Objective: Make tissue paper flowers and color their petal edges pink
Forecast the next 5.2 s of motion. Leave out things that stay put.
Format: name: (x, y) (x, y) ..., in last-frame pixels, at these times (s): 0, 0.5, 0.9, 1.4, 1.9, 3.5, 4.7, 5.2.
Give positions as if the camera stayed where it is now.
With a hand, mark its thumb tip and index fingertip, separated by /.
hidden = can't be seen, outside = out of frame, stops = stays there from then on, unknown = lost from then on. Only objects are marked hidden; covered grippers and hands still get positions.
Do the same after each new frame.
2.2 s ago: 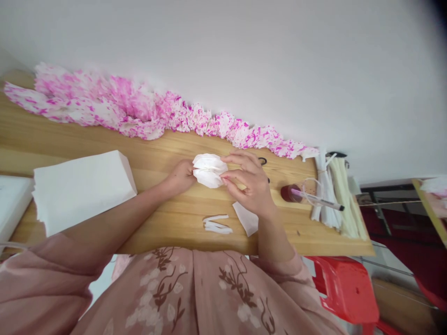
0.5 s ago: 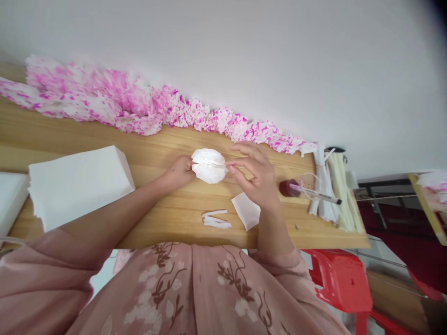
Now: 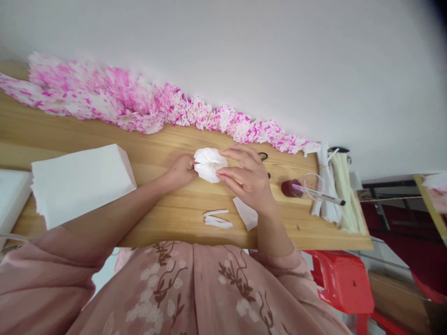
left hand: (203, 171)/(208, 175) (203, 172)/(205, 176) (207, 173)/(206, 176) (201, 172)/(203, 177) (203, 171)/(203, 177) (205, 170)/(198, 179) (202, 166)/(203, 172) (202, 167)/(202, 173)
right hand: (222, 173)/(217, 176) (223, 172)/(219, 175) (226, 169)/(222, 171) (223, 172)/(219, 172) (223, 171)/(217, 171) (216, 167)/(214, 169) (230, 164)/(225, 162) (219, 169)/(216, 169)

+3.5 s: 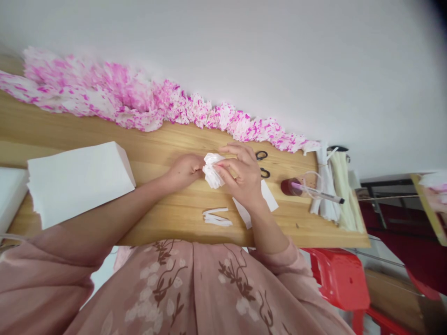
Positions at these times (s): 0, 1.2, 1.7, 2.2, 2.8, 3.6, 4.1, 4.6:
white tissue paper flower: (214, 170) (208, 157) (209, 159) (208, 158) (209, 164) (207, 158) stops
left hand: (205, 168)/(198, 178) (201, 164)/(202, 170) (201, 165)/(201, 171) (201, 165)/(202, 171) (210, 168)/(205, 176) (207, 165)/(210, 167) stops
right hand: (216, 165)/(214, 167) (230, 162)/(225, 160) (218, 167)/(216, 167) (220, 167)/(217, 166) (225, 164)/(225, 166) (227, 165)/(224, 169) (224, 166)/(221, 167) (226, 166)/(225, 164)

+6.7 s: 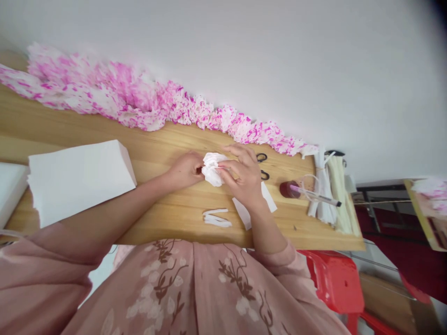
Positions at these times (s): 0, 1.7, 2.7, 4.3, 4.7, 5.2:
white tissue paper flower: (214, 168) (211, 171) (210, 165) (211, 163) (215, 171) (210, 155)
right hand: (219, 167)/(217, 167) (212, 172)/(209, 167) (228, 171)/(225, 163) (209, 176)/(208, 158) (210, 180)/(205, 171) (237, 165)/(235, 154)

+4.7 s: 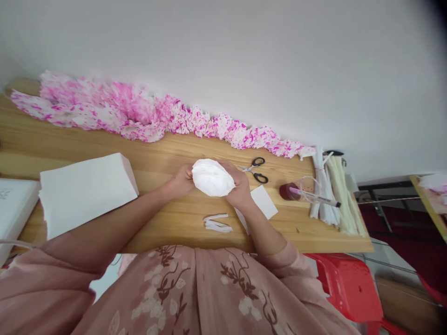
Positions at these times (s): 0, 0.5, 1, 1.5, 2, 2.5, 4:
white tissue paper flower: (212, 178) (208, 162) (209, 165) (209, 163) (208, 162) (211, 173) (208, 166)
left hand: (216, 186)/(212, 188) (204, 168)/(205, 173) stops
right hand: (208, 186)/(203, 178) (233, 171)/(229, 161) (217, 174)/(215, 169) (218, 177)/(220, 179) (226, 170)/(225, 170) (207, 180)/(204, 169) (215, 174)/(216, 168)

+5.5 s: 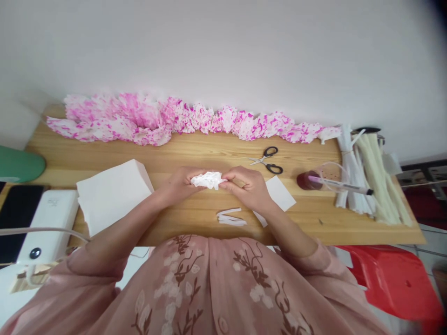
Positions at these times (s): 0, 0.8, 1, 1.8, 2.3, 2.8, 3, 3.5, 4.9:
white tissue paper flower: (208, 180) (211, 172) (210, 174) (214, 174) (212, 177) (217, 175) (216, 174) (217, 176) (209, 165)
left hand: (214, 185)/(215, 181) (212, 174)/(212, 171) (209, 171)/(209, 172) (211, 175)/(214, 168) (209, 174)/(208, 176) (211, 174)/(214, 161) (218, 184)/(220, 165) (221, 185)/(222, 177) (219, 172)/(217, 164)
right hand: (217, 182)/(218, 185) (219, 177)/(219, 176) (218, 178)/(217, 178) (217, 178)/(217, 175) (214, 180)/(215, 176) (217, 176)/(218, 176) (218, 175)/(220, 175) (220, 178)/(222, 180) (340, 194)/(360, 194)

